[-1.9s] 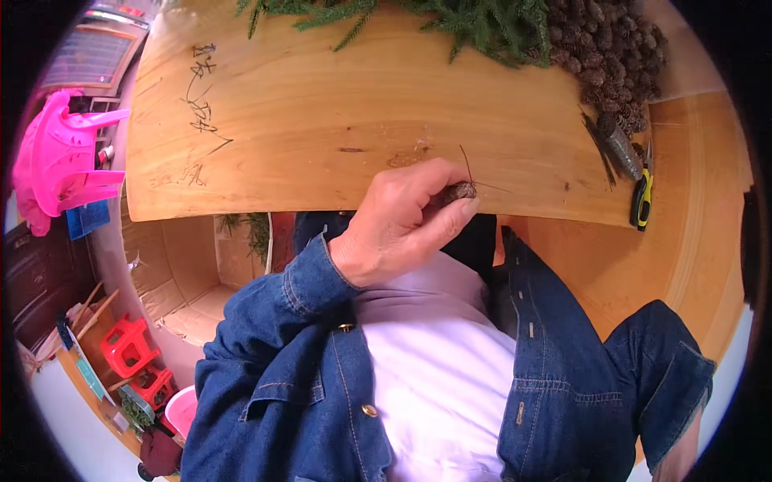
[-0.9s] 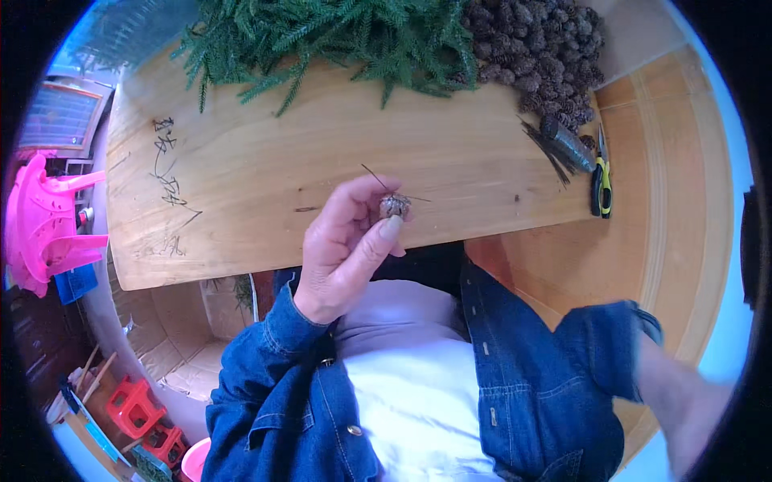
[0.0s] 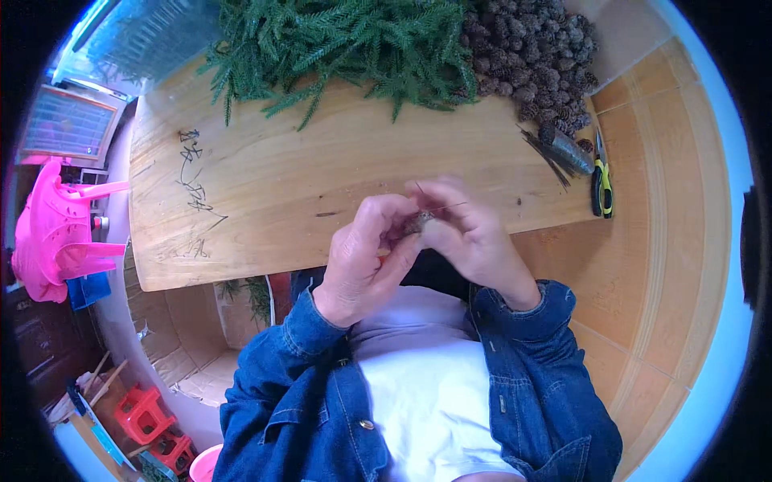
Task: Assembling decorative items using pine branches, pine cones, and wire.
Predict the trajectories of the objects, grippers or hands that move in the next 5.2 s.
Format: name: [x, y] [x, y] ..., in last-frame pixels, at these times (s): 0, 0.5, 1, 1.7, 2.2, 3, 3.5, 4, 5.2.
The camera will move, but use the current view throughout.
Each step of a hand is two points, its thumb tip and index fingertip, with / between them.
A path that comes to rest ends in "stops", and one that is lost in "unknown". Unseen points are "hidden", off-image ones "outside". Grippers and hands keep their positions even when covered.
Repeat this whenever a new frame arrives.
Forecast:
wired pine cone: [417, 223] [438, 200] [446, 197] [391, 151] [408, 183] [439, 201] [397, 196] [402, 188] [407, 259]
green pine sprig: [306, 92] [311, 81] [288, 110] [323, 181] [358, 198] [346, 201] [356, 215] [370, 207] [364, 202]
left hand: [417, 238]/[416, 209] [321, 105]/[312, 86] [266, 115]/[270, 126] [259, 197]/[285, 165] [331, 193]/[341, 172] [308, 208]/[326, 184] [323, 204]/[339, 173] [352, 202]/[364, 195] [321, 203]/[334, 183]
right hand: [431, 212]/[418, 193] [437, 204]/[426, 183] [437, 207]/[431, 182] [407, 136]/[372, 133] [413, 188]/[392, 166] [441, 213]/[419, 178] [402, 198]/[378, 195] [404, 173]/[380, 167] [404, 286]/[401, 240]

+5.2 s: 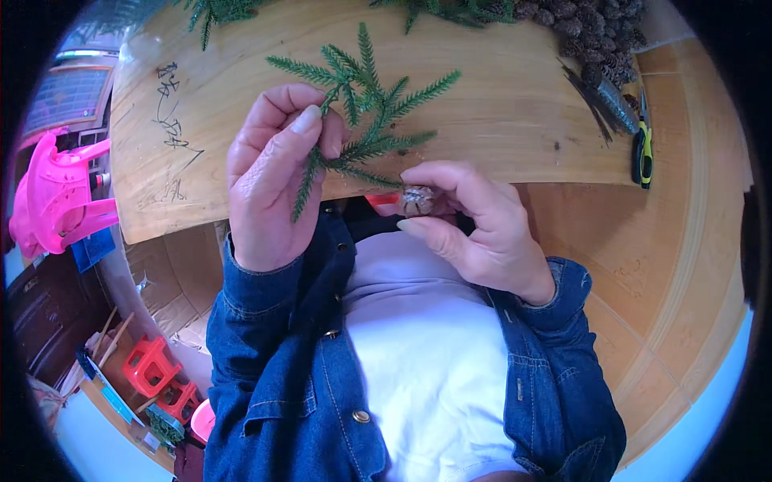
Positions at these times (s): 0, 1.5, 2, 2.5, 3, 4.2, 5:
wired pine cone: [417, 200] [400, 186] [406, 172] [407, 166] [427, 153] [422, 184] [426, 152]
green pine sprig: [359, 118] [353, 132] [359, 129] [368, 127] [370, 114] [362, 134] [388, 132]
left hand: [302, 122]/[322, 98] [294, 145]/[319, 126] [307, 141]/[319, 115] [312, 156]/[332, 119] [312, 148]/[329, 94] [312, 139]/[329, 119] [346, 150]/[355, 113]
right hand: [411, 234]/[410, 174] [386, 214]/[394, 158] [396, 198]/[397, 152] [397, 192]/[398, 147] [417, 179]/[417, 134] [402, 213]/[414, 157] [426, 163]/[404, 124]

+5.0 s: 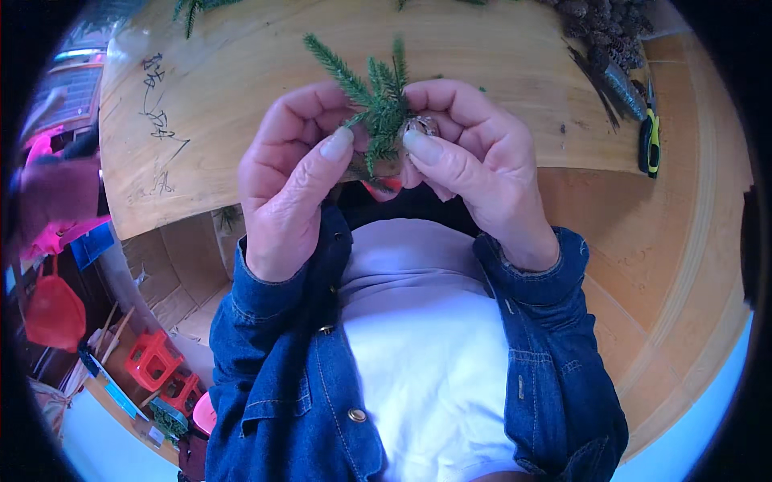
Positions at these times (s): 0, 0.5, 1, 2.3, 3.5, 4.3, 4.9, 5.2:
wired pine cone: [420, 130] [478, 167] [408, 149] [396, 155] [387, 141] [399, 142] [409, 139] [395, 153]
green pine sprig: [378, 108] [372, 116] [371, 107] [382, 102] [371, 104] [387, 103] [399, 96] [393, 104]
left hand: [330, 129]/[341, 90] [323, 125]/[325, 100] [325, 119]/[328, 100] [360, 142]/[362, 124] [340, 134]/[340, 113] [357, 130]/[359, 115] [377, 124]/[373, 113] [363, 127]/[365, 117]
right hand: [420, 141]/[396, 101] [468, 178]/[467, 121] [397, 175]/[408, 127] [393, 176]/[393, 134] [386, 156]/[402, 87] [392, 159]/[393, 100] [400, 160]/[404, 93] [459, 140]/[458, 91]

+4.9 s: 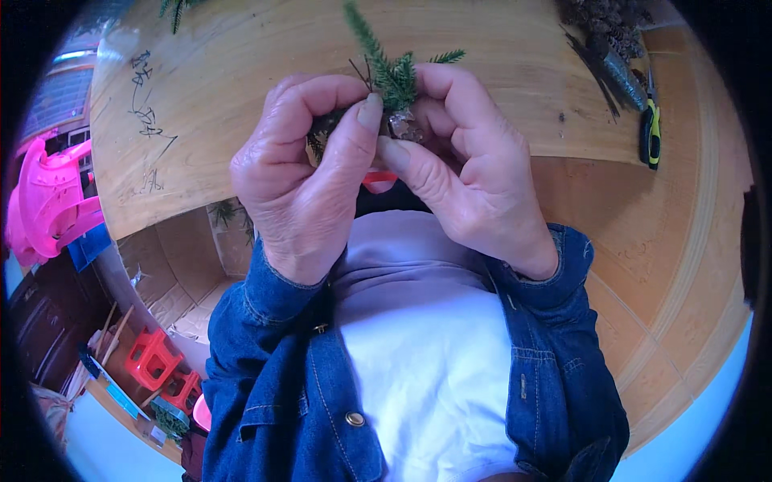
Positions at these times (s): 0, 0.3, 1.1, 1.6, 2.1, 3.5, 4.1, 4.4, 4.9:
wired pine cone: [402, 127] [387, 142] [356, 164] [350, 160] [363, 165] hidden [379, 162] [372, 153] [361, 139]
green pine sprig: [390, 82] [384, 91] [379, 157] [370, 138] [348, 107] [364, 162] [377, 139] [387, 198] [393, 134]
left hand: [368, 112]/[362, 100] [353, 115]/[354, 105] [344, 111]/[357, 106] [352, 120]/[363, 109] [350, 106]/[351, 93] [353, 143]/[350, 126] [348, 147]/[345, 130] [374, 179]/[375, 170] [361, 135]/[360, 123]
right hand: [392, 150]/[395, 79] [454, 126]/[452, 73] [380, 118]/[368, 99] [372, 103]/[373, 79] [388, 97]/[395, 77] [423, 127]/[443, 98] [460, 116]/[486, 94] [433, 170]/[440, 143] [627, 101]/[623, 98]

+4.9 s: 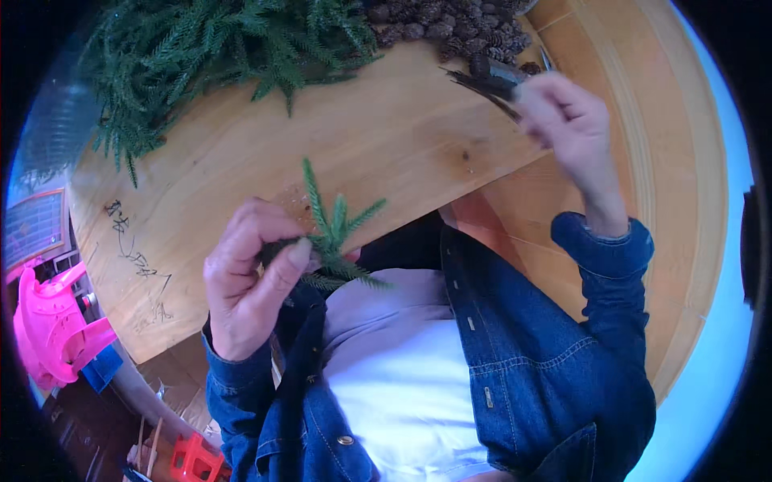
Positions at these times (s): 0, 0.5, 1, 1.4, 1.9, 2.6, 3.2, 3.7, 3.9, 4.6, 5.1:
wired pine cone: [309, 255] [310, 236] [306, 232] [288, 244] [286, 246] [300, 256] [300, 253] [291, 255] [292, 248] [281, 256] [283, 257]
green pine sprig: [329, 243] [329, 228] [329, 236] [312, 250] [309, 251] [323, 250] [323, 249] [316, 254] [318, 253] [309, 256] [310, 260]
yellow and black needle-nose pliers: [546, 63] [561, 96] [603, 148] [402, 221] [382, 217] [386, 218] [373, 215] [375, 217] [376, 208] [378, 204] [362, 218]
left hand: [308, 253]/[304, 244] [299, 218]/[304, 203] [292, 205]/[303, 192] [274, 215]/[288, 198] [268, 217]/[283, 200] [286, 218]/[293, 203] [290, 213]/[296, 201] [277, 217]/[286, 206] [277, 209]/[285, 198] [263, 213]/[271, 202] [268, 216]/[276, 205]
right hand: [517, 117]/[515, 113] [557, 117]/[572, 106] [617, 191]/[593, 154] [457, 275]/[433, 237] [449, 267]/[418, 234] [456, 265]/[421, 234] [446, 260]/[412, 229] [443, 255]/[409, 229] [435, 233]/[406, 215] [444, 229]/[409, 211] [437, 231]/[395, 215]

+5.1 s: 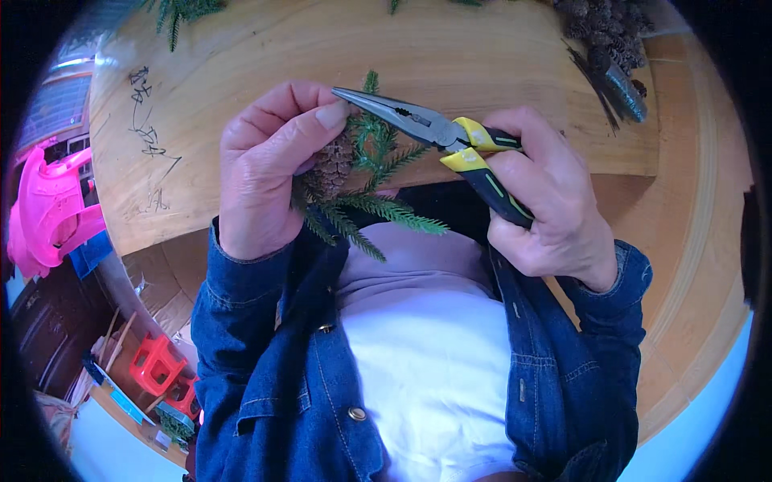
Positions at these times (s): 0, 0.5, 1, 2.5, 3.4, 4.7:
wired pine cone: [332, 164] [335, 166] [325, 174] [346, 179] [360, 143] [269, 127]
green pine sprig: [364, 177] [365, 178] [366, 178] [384, 185] [341, 101] [301, 118]
yellow and black needle-nose pliers: [461, 145] [450, 151] [496, 175] [483, 178] [458, 176] [549, 142]
left hand: [330, 108]/[343, 99] [331, 108]/[347, 106] [299, 134]/[324, 106] [339, 138]/[351, 102] [337, 141]/[304, 90] [220, 108]/[222, 70]
right hand: [514, 197]/[482, 160] [500, 199]/[485, 168] [544, 274]/[503, 213] [522, 256]/[502, 214] [503, 277]/[461, 210] [552, 239]/[529, 193]

